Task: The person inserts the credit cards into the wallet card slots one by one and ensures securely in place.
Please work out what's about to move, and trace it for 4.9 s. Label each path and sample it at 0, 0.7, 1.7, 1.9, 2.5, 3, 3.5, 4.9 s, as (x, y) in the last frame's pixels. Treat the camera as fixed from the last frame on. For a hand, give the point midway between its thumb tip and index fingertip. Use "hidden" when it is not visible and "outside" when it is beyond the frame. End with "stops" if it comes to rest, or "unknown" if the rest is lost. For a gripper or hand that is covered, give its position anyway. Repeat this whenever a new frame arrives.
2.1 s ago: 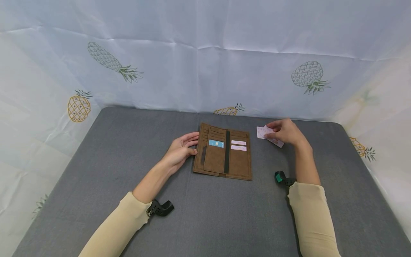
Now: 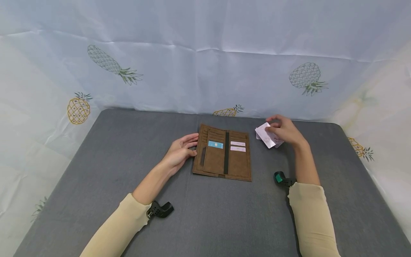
pink floral card: (267, 135) (251, 132) (232, 129) (228, 128) (221, 129) (218, 130) (217, 130) (217, 134)
right hand: (267, 125) (249, 121) (233, 119) (229, 119) (224, 120) (220, 120) (219, 120) (220, 129)

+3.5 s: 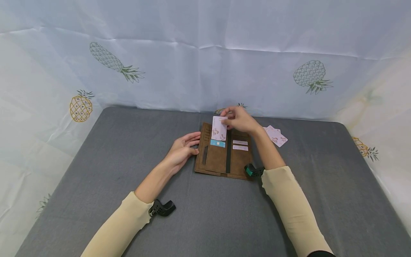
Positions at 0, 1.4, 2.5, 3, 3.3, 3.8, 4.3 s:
pink floral card: (219, 128) (219, 133) (218, 138) stops
right hand: (222, 119) (222, 128) (220, 138) (220, 139) (220, 138) (221, 134) (236, 126)

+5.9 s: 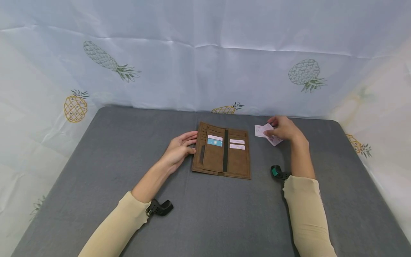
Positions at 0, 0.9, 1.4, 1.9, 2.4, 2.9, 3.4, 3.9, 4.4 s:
pink floral card: (272, 135) (264, 131) (254, 126) (244, 125) (240, 126) (237, 126) (238, 128) (238, 130) (238, 131)
right hand: (268, 128) (266, 121) (256, 116) (247, 116) (243, 117) (242, 118) (242, 122) (242, 124) (242, 126)

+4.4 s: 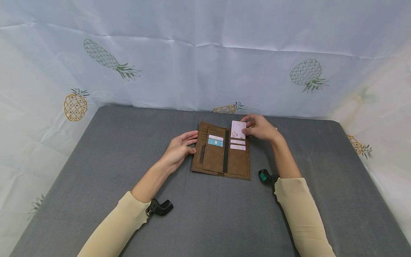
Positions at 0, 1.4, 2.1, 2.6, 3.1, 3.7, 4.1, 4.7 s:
right hand: (242, 126) (240, 136) (240, 135) (245, 128) (257, 127) (260, 131) (263, 131) (259, 123)

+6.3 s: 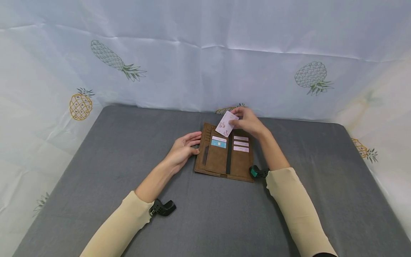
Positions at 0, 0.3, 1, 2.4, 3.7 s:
pink floral card: (227, 124) (226, 125) (223, 127) (220, 133) (221, 134)
right hand: (230, 118) (229, 119) (225, 121) (221, 130) (224, 131)

